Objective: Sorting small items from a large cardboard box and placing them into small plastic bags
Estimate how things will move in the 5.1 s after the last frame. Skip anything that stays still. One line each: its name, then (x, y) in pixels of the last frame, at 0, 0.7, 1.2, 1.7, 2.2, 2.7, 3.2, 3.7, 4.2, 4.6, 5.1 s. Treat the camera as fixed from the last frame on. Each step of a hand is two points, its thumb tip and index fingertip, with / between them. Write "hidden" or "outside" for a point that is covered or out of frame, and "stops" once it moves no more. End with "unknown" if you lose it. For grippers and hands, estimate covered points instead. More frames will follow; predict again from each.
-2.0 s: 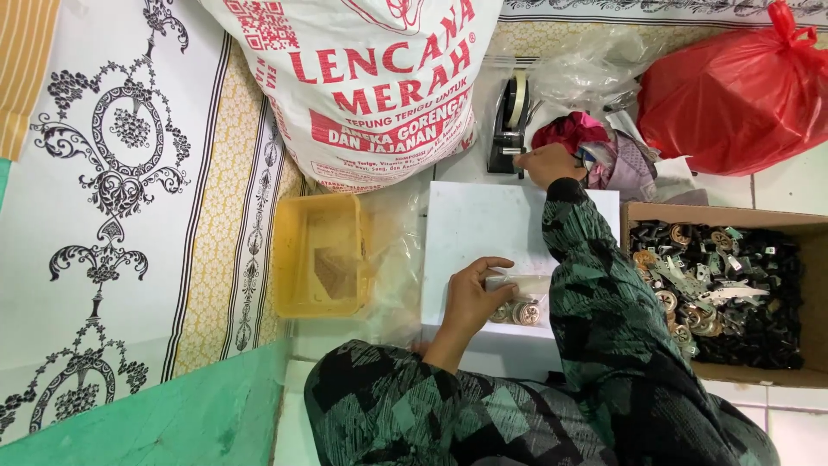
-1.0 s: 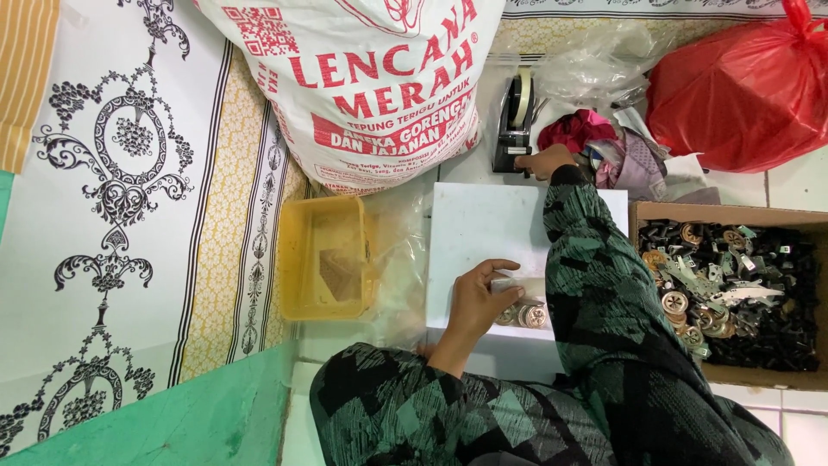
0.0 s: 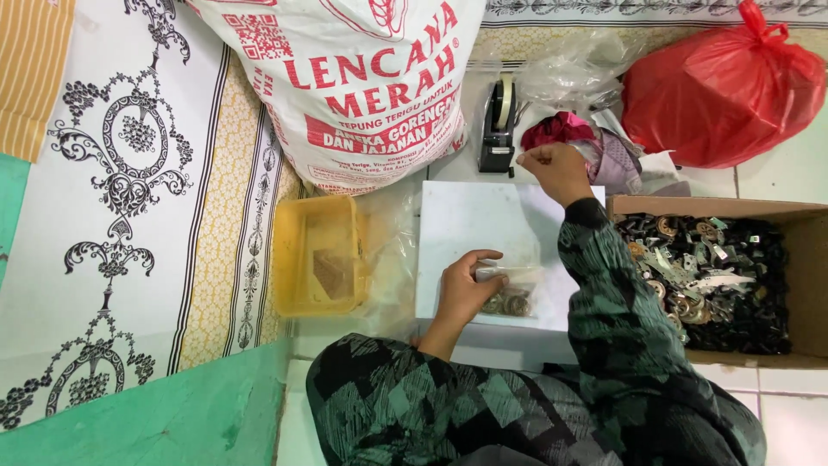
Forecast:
small clear plastic bag of metal parts: (508, 291) (503, 295) (502, 295) (501, 294) (505, 295) (511, 297) (507, 296) (507, 298) (505, 298) (507, 298) (418, 273)
piece of clear tape: (515, 164) (513, 285) (507, 281) (505, 280) hidden hidden hidden hidden hidden hidden hidden
left hand: (502, 283)/(498, 258) (498, 277)/(494, 260) (496, 278)/(493, 263) (499, 282)/(495, 266) (496, 279)/(493, 265) (510, 290)/(502, 265) (509, 291)/(501, 267) (506, 289)/(500, 271) (491, 271)/(498, 267) (506, 282)/(502, 275) (411, 260)/(405, 259)
right hand: (519, 160)/(520, 158) (524, 289)/(520, 288) (520, 290)/(516, 289) (515, 288)/(514, 287) (514, 292)/(530, 272) (514, 281)/(517, 273) (512, 279)/(517, 278) (520, 276)/(519, 273) (518, 278)/(520, 274) (520, 281)/(522, 279) (545, 285)/(543, 274)

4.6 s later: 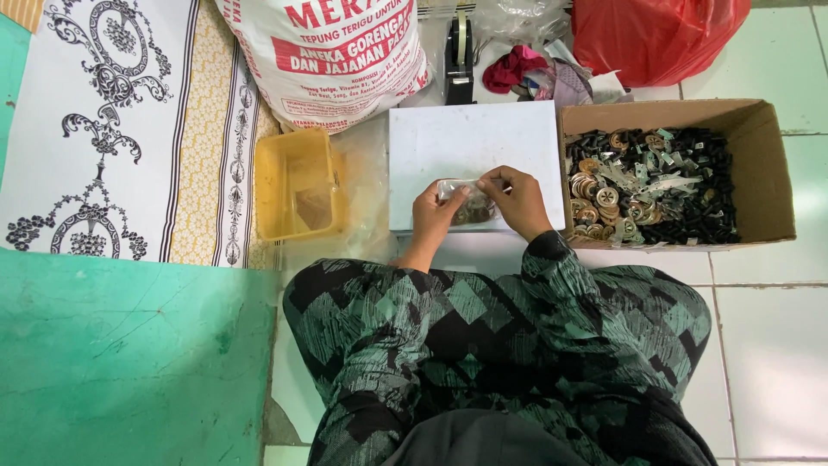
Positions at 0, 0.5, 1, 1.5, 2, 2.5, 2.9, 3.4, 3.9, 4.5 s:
small clear plastic bag of metal parts: (468, 203) (379, 166) (294, 199) (317, 205) (321, 211) (324, 213) (322, 215) (322, 220) (316, 217) (308, 212)
left hand: (466, 187)/(464, 185) (370, 151)/(367, 157) (287, 184)/(279, 194) (309, 189)/(296, 189) (325, 194)/(313, 188) (309, 212)/(290, 196) (301, 220)/(283, 195) (299, 225)/(287, 198) (321, 180)/(301, 156) (409, 205)/(387, 173)
right hand: (478, 182)/(480, 182) (499, 181)/(499, 175) (496, 183)/(493, 181) (493, 185)/(492, 183) (483, 185)/(484, 180) (313, 191)/(307, 181) (326, 197)/(328, 201) (321, 198)/(314, 194) (402, 189)/(392, 165) (550, 212)/(563, 186)

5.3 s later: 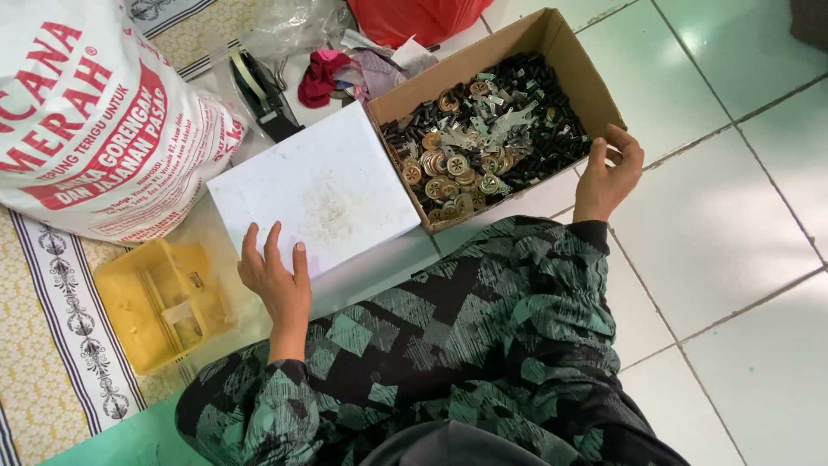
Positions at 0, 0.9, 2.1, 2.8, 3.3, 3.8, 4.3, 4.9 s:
flat silver metal plates: hidden hidden (475, 129) (422, 145) (313, 257) (322, 247) (323, 249) (311, 237)
left hand: (298, 245)/(279, 226) (443, 151)/(454, 142) (474, 121)/(472, 120) (425, 154)/(423, 149) (310, 275)/(303, 262) (313, 266)/(303, 250) (317, 264)/(307, 248) (294, 255)/(286, 241)
right hand: (601, 141)/(610, 128) (474, 157)/(472, 147) (490, 112)/(490, 115) (464, 117)/(464, 123) (328, 243)/(323, 239) (306, 256)/(316, 254) (308, 254)/(314, 249) (293, 227)/(300, 222)

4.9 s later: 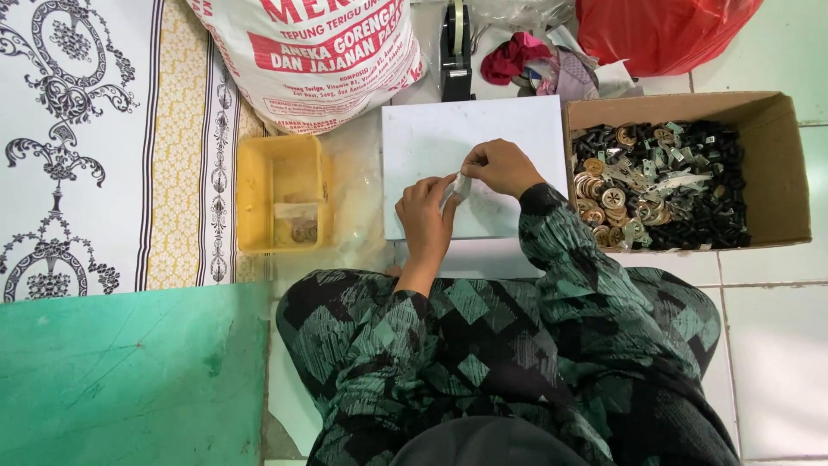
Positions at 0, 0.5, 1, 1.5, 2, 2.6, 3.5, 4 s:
flat silver metal plates: hidden hidden hidden hidden (481, 196) (630, 148) (645, 143) (653, 140)
left hand: (454, 195)/(453, 180) (459, 197)/(449, 180) (455, 197)/(449, 180) (461, 193)/(454, 171) (481, 210)/(479, 186) (631, 157)/(630, 140) (599, 177)/(601, 175) (655, 138)/(644, 135)
right hand: (463, 170)/(466, 170) (467, 178)/(469, 159) (465, 181)/(463, 160) (482, 168)/(475, 160) (489, 194)/(486, 184) (688, 158)/(685, 152) (630, 185)/(630, 178) (671, 148)/(665, 146)

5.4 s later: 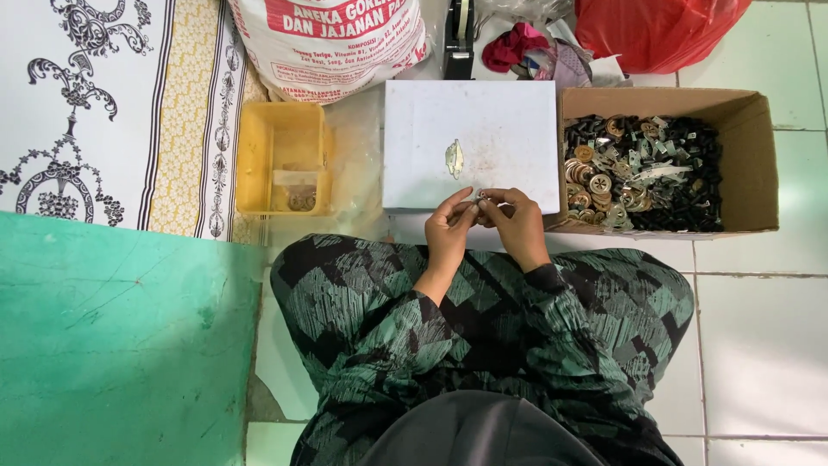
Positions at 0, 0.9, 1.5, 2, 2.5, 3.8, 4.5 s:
flat silver metal plates: (475, 198) (463, 157) stops
left hand: (473, 209)/(469, 190) (465, 175)/(457, 164) (464, 176)/(460, 165) (466, 175)/(460, 165) (466, 179)/(460, 165) (590, 155)/(594, 151) (587, 152)/(586, 152)
right hand: (483, 202)/(484, 195) (466, 147)/(467, 143) (470, 151)/(473, 147) (469, 153)/(475, 148) (470, 154)/(475, 148) (619, 160)/(620, 156) (592, 173)/(595, 173)

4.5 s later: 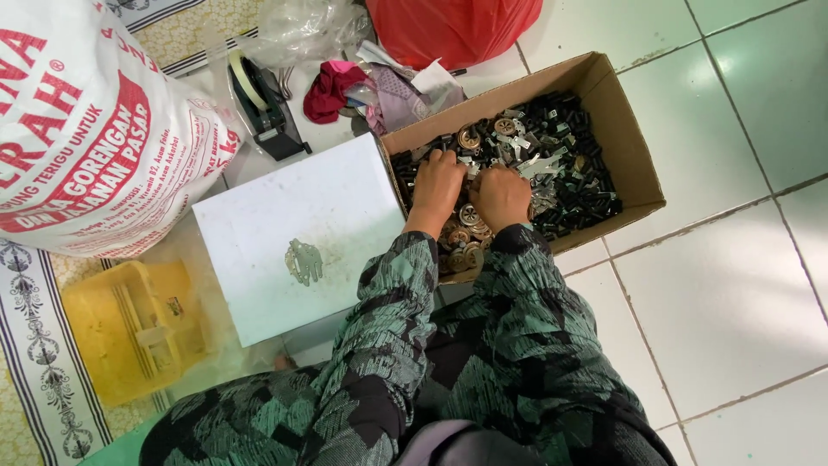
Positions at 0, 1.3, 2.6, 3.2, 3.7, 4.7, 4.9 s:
flat silver metal plates: hidden (337, 293) (309, 271) (301, 275) stops
left hand: (458, 174)/(458, 173) (349, 290)/(339, 273) (301, 273)/(295, 258) (309, 283)/(296, 264) (311, 282)/(303, 266) (321, 278)/(315, 254) (376, 239)/(376, 215)
right hand: (474, 191)/(479, 187) (356, 302)/(356, 290) (330, 266)/(337, 264) (320, 285)/(324, 256) (329, 281)/(321, 256) (340, 284)/(336, 254) (402, 235)/(398, 211)

